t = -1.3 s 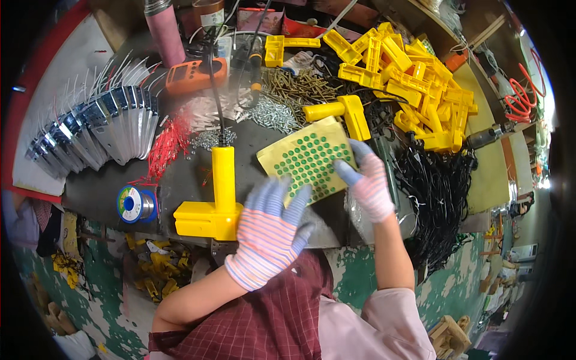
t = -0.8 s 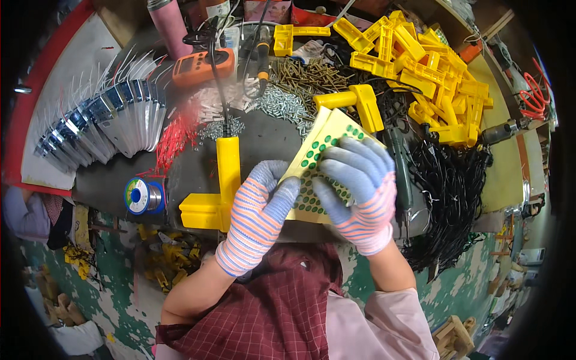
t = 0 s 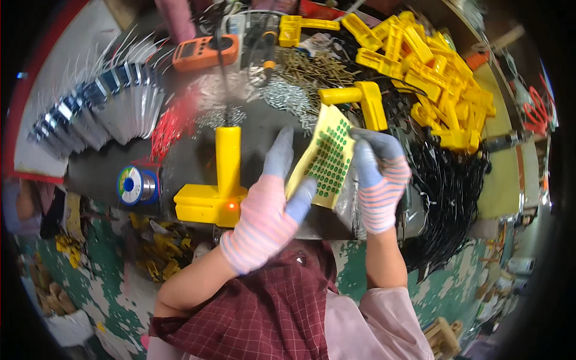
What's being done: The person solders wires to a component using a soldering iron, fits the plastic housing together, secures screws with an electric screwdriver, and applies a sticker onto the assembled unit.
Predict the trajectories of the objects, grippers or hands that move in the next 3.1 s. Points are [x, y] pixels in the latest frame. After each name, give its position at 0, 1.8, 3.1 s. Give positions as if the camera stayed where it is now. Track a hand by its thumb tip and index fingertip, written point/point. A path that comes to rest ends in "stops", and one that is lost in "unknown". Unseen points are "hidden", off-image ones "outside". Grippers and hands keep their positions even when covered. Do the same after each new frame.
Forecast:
yellow sheet of green round stickers: [325, 159] [198, 226] [322, 160]
yellow assembled unit with black cord: [223, 184] [178, 222] hidden
left hand: [307, 183]/[285, 135] [147, 204]/[102, 151] [118, 231]/[117, 227]
right hand: [355, 148]/[357, 138] outside [298, 194]/[296, 184]

